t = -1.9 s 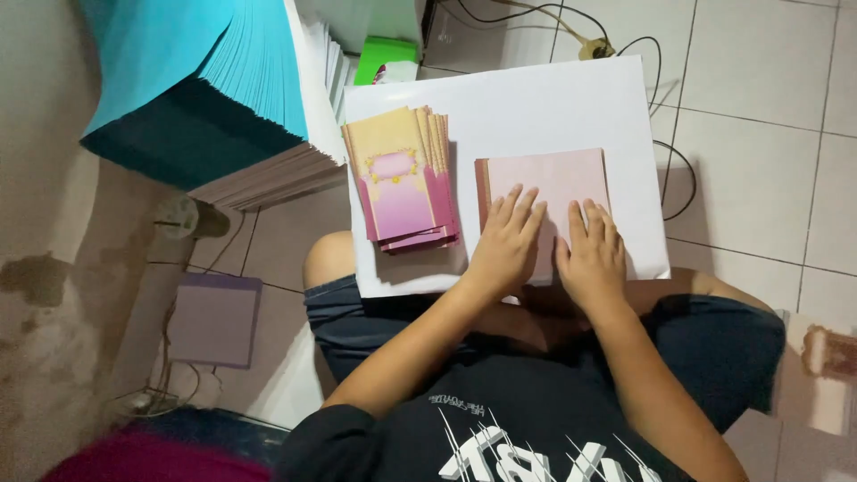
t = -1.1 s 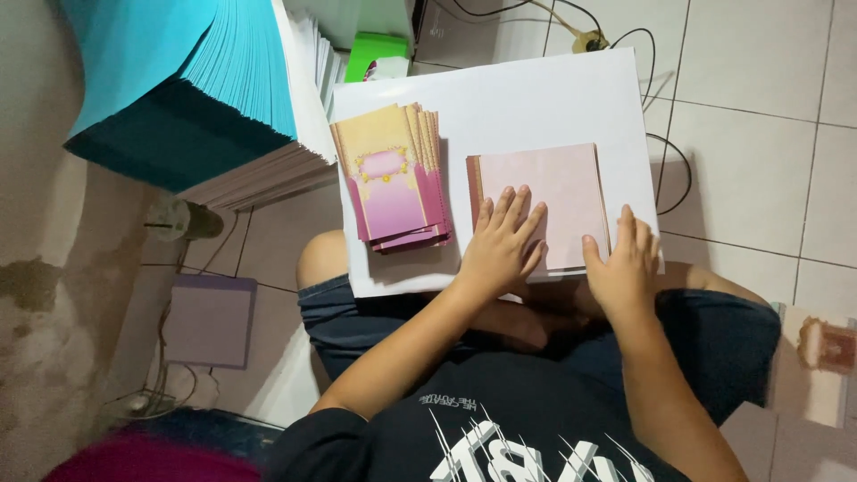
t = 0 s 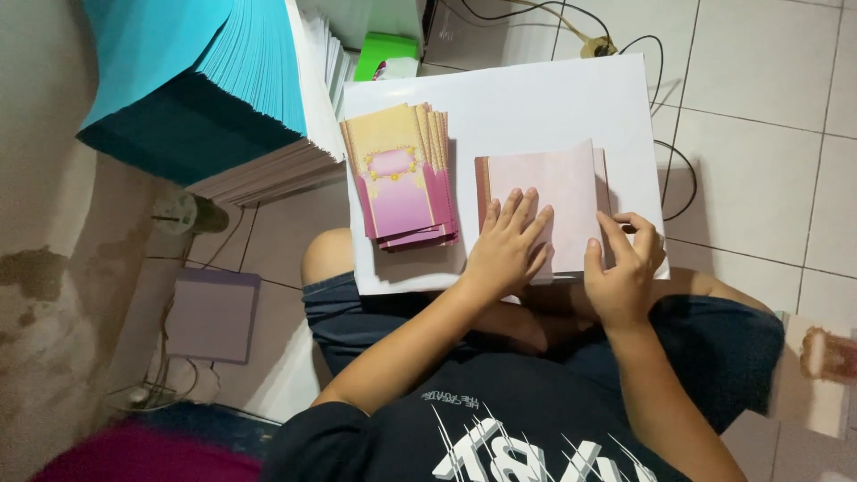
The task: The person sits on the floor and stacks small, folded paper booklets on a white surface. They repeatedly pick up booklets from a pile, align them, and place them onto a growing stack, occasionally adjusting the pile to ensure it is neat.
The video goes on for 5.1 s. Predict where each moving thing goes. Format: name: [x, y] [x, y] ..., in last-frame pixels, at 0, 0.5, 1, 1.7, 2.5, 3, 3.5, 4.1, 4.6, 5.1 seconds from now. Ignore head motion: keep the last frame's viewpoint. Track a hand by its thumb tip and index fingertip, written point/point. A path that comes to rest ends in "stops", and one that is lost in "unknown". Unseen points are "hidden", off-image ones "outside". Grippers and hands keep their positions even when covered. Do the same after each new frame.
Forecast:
pink and yellow paper booklet: [540, 213] [525, 214] [510, 215] [509, 214] [500, 269] [397, 174] stops
left hand: [550, 247]/[547, 208] [525, 232]/[505, 177] [526, 236]/[521, 195] [527, 231]/[522, 192] [530, 302]/[526, 289] [363, 173]/[357, 167] [522, 222]/[520, 194] [564, 260]/[555, 213] [556, 242]/[552, 215] [553, 238]/[553, 216]
right hand: [594, 244]/[601, 217] [557, 260]/[554, 235] [540, 193]/[531, 157] [548, 211]/[539, 171] [576, 256]/[592, 215] [577, 252]/[588, 212] [578, 252]/[590, 210] [598, 250]/[630, 224] [555, 278]/[568, 232] [555, 273]/[555, 237]

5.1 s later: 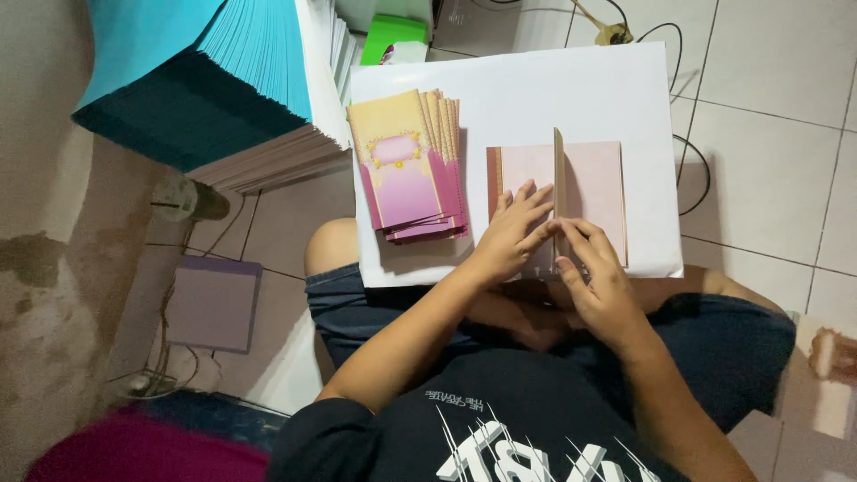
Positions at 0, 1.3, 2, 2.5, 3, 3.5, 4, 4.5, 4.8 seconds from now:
stack of folded yellow-pink booklets: [408, 166] [408, 166] [408, 166] [408, 166] [408, 166] [394, 163] [377, 161] [388, 163] [376, 168]
pink and yellow paper booklet: [542, 209] [524, 211] [528, 213] [509, 242] [406, 160] [403, 166] [389, 169] [397, 170] [379, 172]
left hand: [557, 224]/[557, 202] [550, 230]/[543, 188] [568, 259]/[572, 211] [515, 290]/[527, 251] [388, 178]/[352, 140] [359, 148]/[382, 157] [374, 176]/[328, 142] [381, 184]/[359, 158] [369, 174]/[353, 159]
right hand: [558, 259]/[560, 222] [560, 220]/[561, 177] [582, 169]/[583, 118] [593, 211]/[594, 177] [469, 163]/[470, 144] [424, 148]/[424, 162] [393, 174]/[400, 144] [405, 167]/[411, 148] [401, 165]/[406, 152]

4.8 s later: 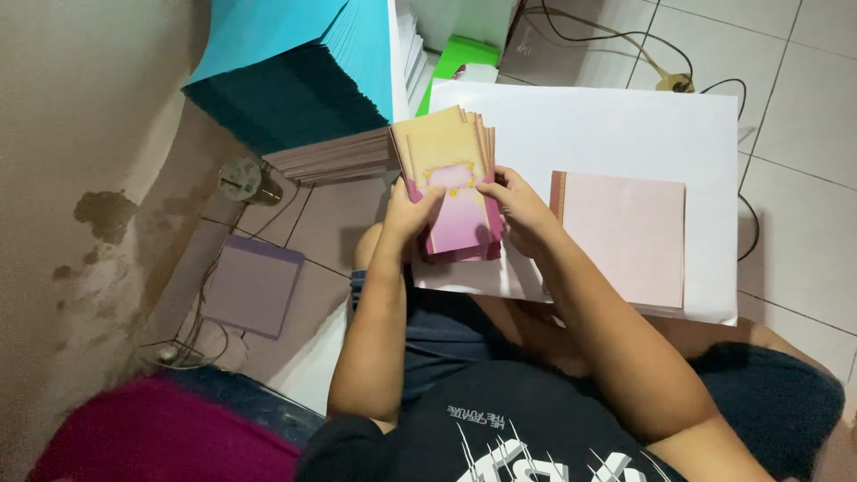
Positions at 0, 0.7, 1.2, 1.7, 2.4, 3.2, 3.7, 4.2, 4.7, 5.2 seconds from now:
stack of folded yellow-pink booklets: [449, 183] [483, 195] [522, 209] [509, 207] [508, 206] [645, 240] [648, 229] [644, 234] [668, 229] [660, 225]
pink and yellow paper booklet: [449, 187] [483, 203] hidden hidden hidden hidden hidden hidden hidden hidden
left hand: [441, 188]/[424, 171] [472, 220]/[429, 165] [525, 246]/[471, 167] [513, 244]/[469, 169] [511, 249]/[478, 179] [613, 234]/[644, 215] [616, 252]/[642, 194] [613, 233]/[637, 214] [634, 246]/[636, 210] [619, 250]/[625, 204]
right hand: [480, 184]/[480, 172] [485, 218]/[492, 190] [523, 239]/[547, 165] [483, 266]/[502, 185] [488, 256]/[522, 155] [670, 259]/[688, 234] [637, 277]/[687, 209] [671, 270]/[756, 200] [638, 252]/[646, 228] [686, 262]/[784, 196]

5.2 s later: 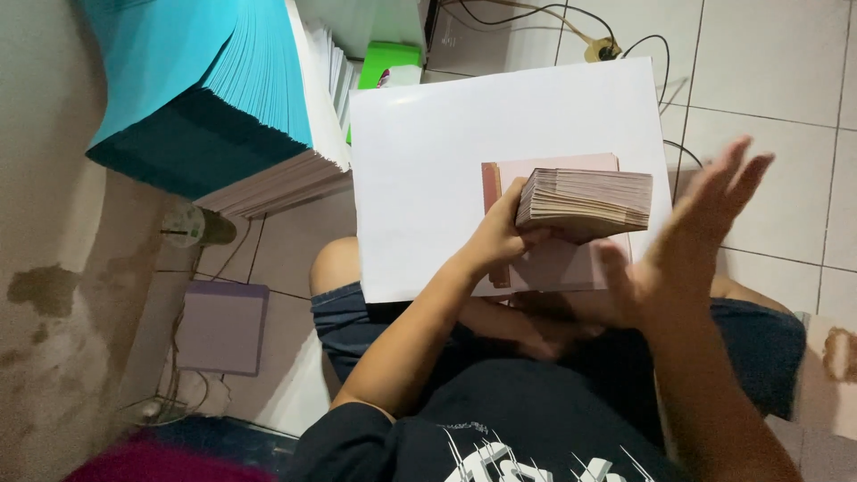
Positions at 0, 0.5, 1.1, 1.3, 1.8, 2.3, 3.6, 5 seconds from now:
stack of folded yellow-pink booklets: [584, 204] [583, 202] [582, 204] [582, 208] [583, 212] [577, 203] [414, 164] [419, 164]
left hand: [551, 235]/[547, 188] [554, 232]/[550, 190] [523, 233]/[534, 188] [517, 232]/[530, 200] [545, 223]/[555, 178] [509, 235]/[511, 211] [394, 186]/[395, 208] [556, 276]/[560, 234]
right hand: [593, 243]/[672, 162] [601, 245]/[703, 160] [598, 229]/[609, 192] [598, 228]/[608, 192] [599, 230]/[609, 193] [597, 214]/[615, 168] [451, 191]/[459, 177] [628, 248]/[643, 234]

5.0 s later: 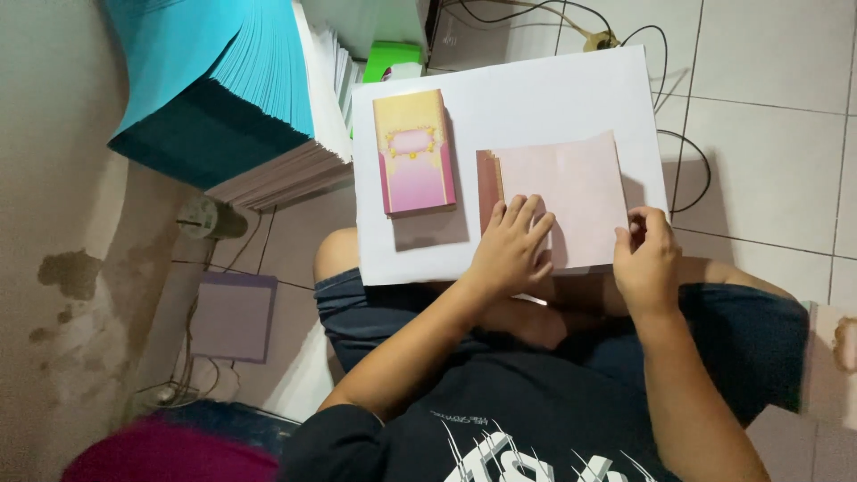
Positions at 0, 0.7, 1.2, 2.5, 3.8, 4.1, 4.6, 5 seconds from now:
pink and yellow paper booklet: [558, 205] [534, 206] [533, 208] [448, 131] [409, 148] stops
pink and yellow paper booklet: hidden [540, 185] [540, 185] [540, 185] [540, 185] [539, 189] [508, 200] [519, 203]
left hand: [547, 259]/[549, 217] [518, 208]/[525, 179] [537, 219]/[533, 183] [403, 171]/[402, 172] [562, 241]/[562, 199] [558, 240]/[556, 198] [536, 221]/[525, 177] [541, 224]/[534, 187]
right hand: [618, 230]/[632, 215] [553, 245]/[551, 217] [558, 190]/[542, 159] [584, 230]/[581, 192] [600, 229]/[633, 199] [611, 224]/[614, 200] [559, 252]/[555, 214] [553, 193]/[550, 152]

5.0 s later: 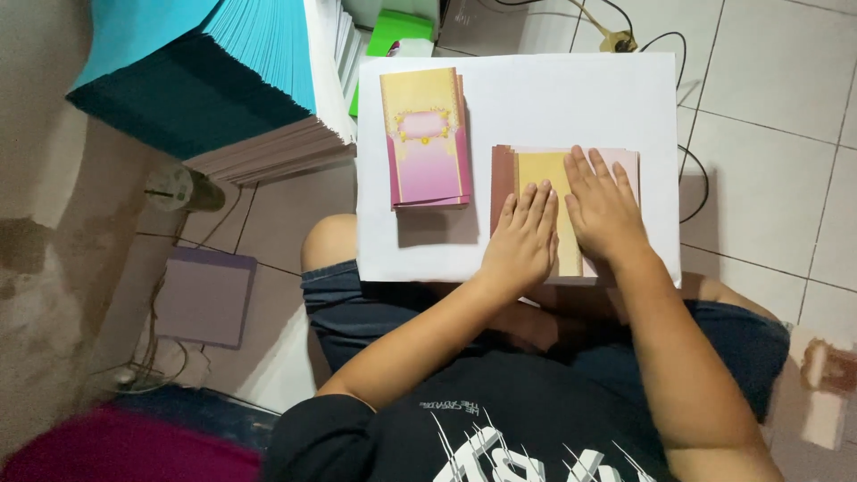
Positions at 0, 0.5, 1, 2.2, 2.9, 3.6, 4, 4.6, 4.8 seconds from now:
pink and yellow paper booklet: [548, 214] [549, 216] [550, 214] [416, 131] stops
pink and yellow paper booklet: [616, 191] [616, 191] [616, 191] [616, 191] [616, 191] [590, 215] [569, 218] [545, 216] [545, 216]
left hand: [554, 232]/[551, 192] [557, 235]/[552, 193] [556, 243]/[574, 202] [397, 124]/[373, 104] unknown
right hand: [568, 199]/[570, 156] [575, 232]/[577, 190] [604, 229]/[628, 194] [601, 227]/[625, 189] [600, 229]/[626, 194] [631, 231]/[650, 200] [622, 234]/[622, 205] [576, 218]/[572, 178] [576, 200]/[572, 159]

